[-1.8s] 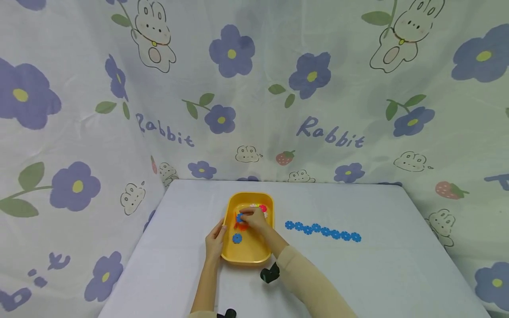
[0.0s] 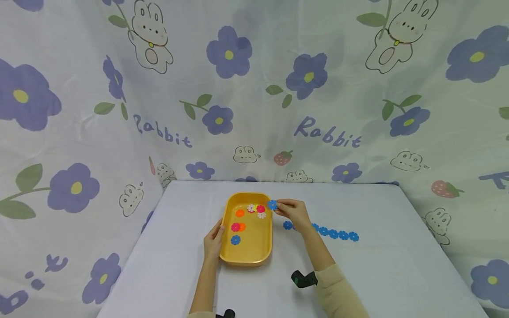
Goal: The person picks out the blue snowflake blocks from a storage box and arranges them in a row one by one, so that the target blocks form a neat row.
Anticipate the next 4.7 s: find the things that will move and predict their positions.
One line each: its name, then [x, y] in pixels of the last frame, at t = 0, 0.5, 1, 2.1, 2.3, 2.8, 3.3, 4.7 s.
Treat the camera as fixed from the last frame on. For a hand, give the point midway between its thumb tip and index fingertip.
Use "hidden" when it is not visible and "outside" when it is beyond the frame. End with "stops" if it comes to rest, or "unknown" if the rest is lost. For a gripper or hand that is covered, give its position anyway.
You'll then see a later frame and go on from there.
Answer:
blue snowflake block: [273, 205] [301, 206] [325, 211] [370, 228] [369, 231] [365, 232] stops
right hand: [273, 204] [302, 207] [327, 212] [372, 232] [374, 236] [370, 236] [368, 237] [324, 218]

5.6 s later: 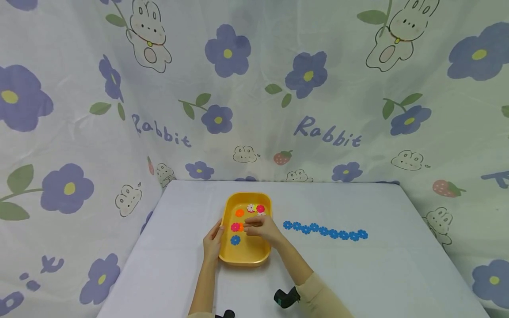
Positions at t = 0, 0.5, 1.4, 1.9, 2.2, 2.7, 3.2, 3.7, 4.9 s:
blue snowflake block: [235, 239] [235, 239] [235, 240] [225, 243] [224, 242] [237, 228] [250, 217] [294, 212] [380, 226]
right hand: [240, 227] [233, 239] [229, 242] [218, 250] [218, 248] [234, 229] [248, 216] [295, 213] [383, 229]

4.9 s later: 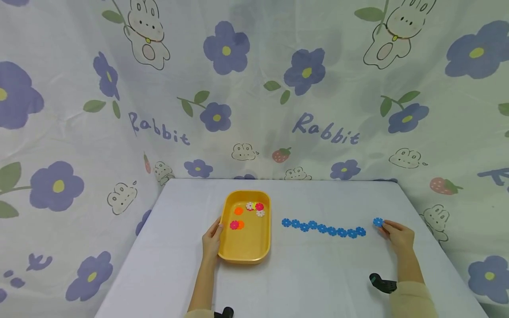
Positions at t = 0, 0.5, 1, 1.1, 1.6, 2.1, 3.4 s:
blue snowflake block: [378, 223] [375, 227] [373, 229] stops
right hand: [381, 226] [381, 231] [379, 232] [379, 233] [378, 233] [373, 229] [370, 231]

